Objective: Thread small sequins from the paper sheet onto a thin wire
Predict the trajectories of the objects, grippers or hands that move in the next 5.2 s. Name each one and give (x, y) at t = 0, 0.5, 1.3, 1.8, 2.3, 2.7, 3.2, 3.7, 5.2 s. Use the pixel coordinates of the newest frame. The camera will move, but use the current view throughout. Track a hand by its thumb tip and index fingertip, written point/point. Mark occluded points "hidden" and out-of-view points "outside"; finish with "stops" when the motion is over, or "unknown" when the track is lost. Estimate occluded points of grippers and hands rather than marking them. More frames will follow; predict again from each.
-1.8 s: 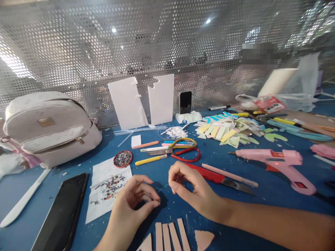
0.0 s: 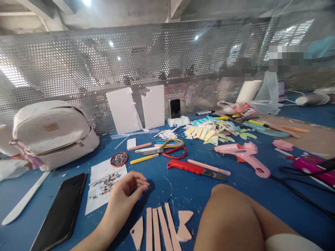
thin beading wire: (171, 185) (171, 185) (150, 185) (150, 184) (150, 185) (150, 186) (149, 183) (147, 181) (150, 172)
left hand: (147, 182)/(146, 181) (148, 184)/(146, 180) (144, 182)/(145, 176) (142, 183)/(141, 173) (142, 181)/(140, 172) (143, 182)/(140, 169) (140, 176)/(137, 162) (138, 175)/(137, 160) (135, 180)/(138, 183)

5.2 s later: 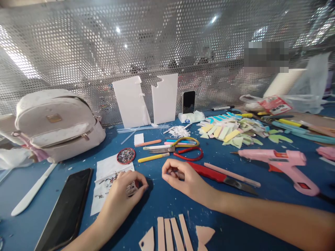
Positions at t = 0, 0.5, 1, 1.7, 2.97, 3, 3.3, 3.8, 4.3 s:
thin beading wire: (161, 177) (160, 183) (159, 184) (159, 183) stops
left hand: (144, 184)/(147, 187) (145, 187)/(146, 185) (145, 186)/(146, 184) (146, 187)/(147, 184) (146, 187)/(146, 183) (146, 187)/(146, 183) (145, 187)/(146, 184) (145, 187)/(146, 184) (140, 182)/(145, 178)

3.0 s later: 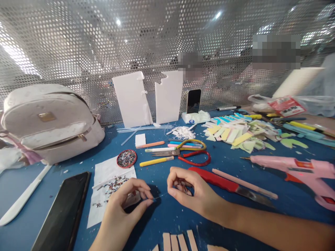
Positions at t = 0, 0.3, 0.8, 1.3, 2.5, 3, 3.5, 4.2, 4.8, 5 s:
left hand: (149, 197)/(150, 193) (148, 197)/(150, 195) (148, 197)/(150, 195) (142, 191)/(149, 187) (150, 193)/(149, 199) (158, 203)/(158, 207) (154, 197)/(158, 204) (149, 198)/(150, 192) (155, 203)/(149, 185) (155, 203)/(148, 185)

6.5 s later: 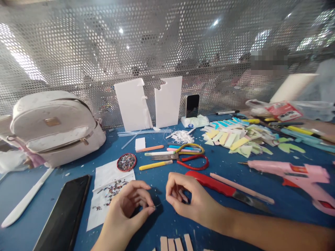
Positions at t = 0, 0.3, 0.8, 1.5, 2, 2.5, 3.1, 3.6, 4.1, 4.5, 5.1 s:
thin beading wire: (163, 202) (165, 206) (164, 201) (165, 201) (165, 204) (163, 209) (162, 216) (167, 199) (164, 198) (163, 201) (164, 220)
left hand: (153, 204)/(148, 188) (153, 208)/(152, 194) (152, 205)/(153, 192) (152, 204)/(151, 194) (152, 203)/(151, 194) (154, 209)/(152, 199) (157, 209)/(156, 201) (150, 208)/(152, 201) (148, 202)/(148, 196) (155, 229)/(164, 235) (150, 218)/(158, 224)
right hand: (168, 197)/(170, 199) (170, 204)/(172, 206) (171, 199)/(173, 201) (172, 200)/(174, 203) (173, 203)/(173, 205) (170, 206)/(171, 210) (161, 217)/(162, 214) (167, 190)/(169, 195) (165, 193)/(168, 197) (163, 198)/(164, 203) (165, 222)/(166, 222)

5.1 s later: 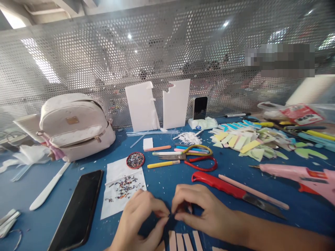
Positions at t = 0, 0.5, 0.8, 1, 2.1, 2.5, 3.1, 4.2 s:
thin beading wire: (173, 215) (171, 212) (171, 212) (170, 203) (175, 199) (175, 199) (175, 199) (171, 204)
left hand: (159, 212)/(167, 218) (159, 207)/(165, 210) (158, 205)/(165, 208) (157, 200)/(162, 202) (139, 185)/(140, 191) (139, 186)/(140, 190) (139, 185)/(140, 192) (155, 206)/(156, 199)
right hand: (174, 217)/(175, 218) (170, 211)/(172, 214) (169, 212)/(171, 212) (169, 199)/(173, 203) (171, 193)/(174, 197) (171, 194)/(174, 197) (171, 194)/(174, 199) (177, 202)/(180, 203)

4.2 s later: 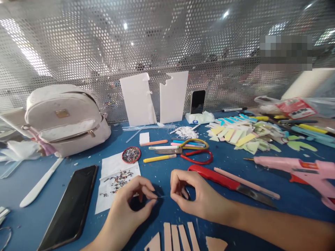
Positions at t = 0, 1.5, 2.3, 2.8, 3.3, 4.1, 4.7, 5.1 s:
thin beading wire: (167, 197) (166, 196) (164, 200) (165, 208) (168, 198) (166, 197) (167, 193) (168, 194)
left hand: (151, 199)/(152, 193) (152, 196)/(152, 197) (157, 200)/(157, 195) (164, 202)/(158, 194) (154, 206)/(158, 199) (155, 204)/(158, 199) (153, 196)/(151, 186) (153, 195)/(150, 185)
right hand: (172, 195)/(176, 196) (171, 194)/(173, 196) (169, 199)/(168, 201) (167, 204)/(165, 207) (173, 195)/(171, 196) (165, 193)/(167, 196) (171, 185)/(175, 191) (174, 185)/(177, 191)

